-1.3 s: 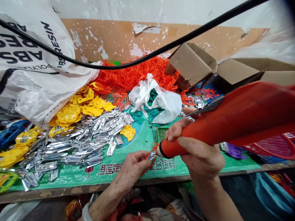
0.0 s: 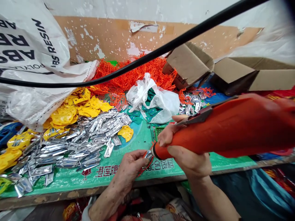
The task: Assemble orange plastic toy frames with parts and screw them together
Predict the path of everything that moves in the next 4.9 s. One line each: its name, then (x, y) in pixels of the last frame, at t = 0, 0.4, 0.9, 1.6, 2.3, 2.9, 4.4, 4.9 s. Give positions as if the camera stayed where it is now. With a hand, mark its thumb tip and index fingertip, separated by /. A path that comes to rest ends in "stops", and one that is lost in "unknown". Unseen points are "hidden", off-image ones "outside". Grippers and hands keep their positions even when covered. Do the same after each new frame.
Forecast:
red electric screwdriver: (207, 111) (210, 108) (203, 109) (204, 109) (202, 109) (215, 110) hidden hidden
orange toy car frame with silver and teal parts: (149, 157) (143, 151) (146, 152) (146, 152) (146, 152) (148, 153) hidden (146, 155)
left hand: (153, 159)/(155, 156) (144, 150)/(140, 149) (149, 148)/(145, 149) (149, 150)/(145, 151) (149, 150)/(145, 145) (151, 147)/(146, 151) unknown

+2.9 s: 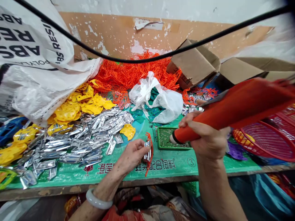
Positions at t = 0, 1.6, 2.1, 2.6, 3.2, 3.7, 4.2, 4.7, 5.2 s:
red electric screwdriver: (227, 112) hidden hidden (215, 103) (228, 65) stops
orange toy car frame with silver and teal parts: (149, 152) hidden (148, 154) (132, 152) (119, 158) (117, 149) (128, 152) (127, 148) (130, 150)
yellow toy car hood: (128, 131) (128, 131) (128, 131) (128, 131) (128, 131) (138, 135) (135, 151) (148, 154) (150, 154)
right hand: (188, 121)/(197, 117) (149, 146)/(160, 124) (156, 152)/(166, 132) (182, 113)/(196, 103) (130, 132)/(132, 127) (142, 133)/(139, 128) (130, 162)/(132, 142) (142, 171)/(150, 141) (145, 172)/(151, 142)

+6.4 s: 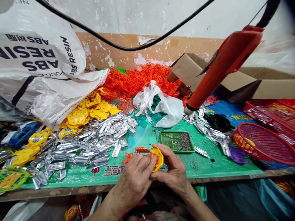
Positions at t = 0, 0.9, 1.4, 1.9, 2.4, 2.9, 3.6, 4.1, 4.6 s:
orange toy car frame with silver and teal parts: (140, 153) (137, 182) (140, 183) (143, 182) (142, 185) (142, 187) (139, 170) stops
yellow toy car hood: (157, 158) (147, 157) (150, 159) (151, 160) (151, 160) (150, 162) (165, 186) stops
left hand: (152, 173)/(159, 158) (144, 158)/(145, 164) (141, 150)/(145, 161) unknown
right hand: (151, 177)/(156, 148) (150, 158)/(147, 153) (152, 159)/(154, 161) (154, 159)/(154, 160) (152, 160)/(151, 161) (151, 161)/(151, 163) (167, 186)/(164, 174) (170, 187)/(164, 179) (169, 187)/(163, 184)

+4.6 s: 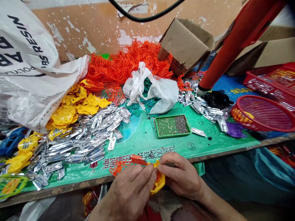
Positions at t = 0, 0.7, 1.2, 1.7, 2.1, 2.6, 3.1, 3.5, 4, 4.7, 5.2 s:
red electric screwdriver: (233, 42) (233, 42) (233, 42) (233, 42) (233, 42) (233, 42) (233, 42) (227, 37) (186, 87) (190, 94) (190, 94)
orange toy car frame with silver and teal parts: (133, 162) (134, 161) (134, 158) (134, 181) (135, 180) (136, 174) (139, 165) (140, 160) (142, 163) (145, 163) (147, 161)
yellow toy car hood: (158, 177) (157, 174) (157, 172) (151, 159) (150, 158) (148, 153) (142, 143) (139, 138) (142, 142) (145, 142) (145, 141)
left hand: (150, 183)/(158, 172) (151, 180)/(155, 173) (148, 181)/(155, 172) (143, 181)/(150, 164) (146, 162)/(151, 164) (148, 156)/(149, 162) (144, 146)/(146, 148) (144, 143)/(143, 142) (145, 144)/(147, 145) (147, 144)/(149, 146) (149, 144)/(150, 144)
right hand: (164, 174)/(157, 172) (160, 173)/(156, 177) (163, 169)/(158, 176) (154, 162)/(158, 158) (151, 159)/(156, 154) (150, 155)/(154, 152) (215, 101)/(234, 88) (201, 55)/(206, 42) (164, 108)/(169, 99) (166, 110)/(171, 106) (167, 110)/(173, 103)

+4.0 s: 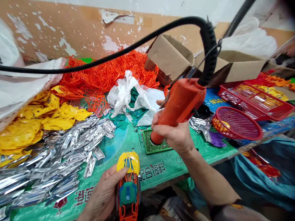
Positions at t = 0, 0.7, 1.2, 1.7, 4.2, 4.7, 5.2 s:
red electric screwdriver: (176, 109) (179, 116) (181, 117) hidden (194, 124) (190, 129) (216, 129)
orange toy car frame with silver and teal parts: (128, 193) (132, 192) (134, 190) (135, 192) (135, 188) stops
left hand: (131, 167)/(134, 166) (135, 167)/(137, 167) (137, 166)/(138, 165) (139, 167)/(138, 168) (137, 165)/(140, 163) (137, 165)/(138, 163) (135, 165)/(136, 165)
right hand: (153, 126)/(158, 117) (154, 128)/(160, 123) (156, 128)/(162, 120) (156, 144)/(162, 124) (162, 134)/(168, 123) (157, 136)/(168, 126) (169, 135)/(175, 125)

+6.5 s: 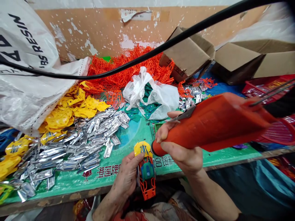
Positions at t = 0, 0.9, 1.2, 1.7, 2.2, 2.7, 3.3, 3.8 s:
red electric screwdriver: (210, 126) (216, 113) (212, 115) (210, 118) (228, 111) (203, 119) (204, 120) hidden
yellow toy car hood: (143, 150) (146, 150) (147, 149) (146, 148) (149, 148) (147, 146) stops
left hand: (148, 152)/(149, 151) (149, 154)/(149, 159) (148, 152)/(151, 153) (147, 151)/(147, 154) (147, 150)/(149, 150) (147, 148)/(149, 149) (146, 148)/(150, 147) (145, 150)/(148, 147)
right hand: (160, 141)/(170, 116) (179, 124)/(189, 111) (176, 127)/(184, 116) (173, 127)/(183, 118) (187, 127)/(197, 112) (164, 135)/(172, 116) (163, 136)/(171, 114) unknown

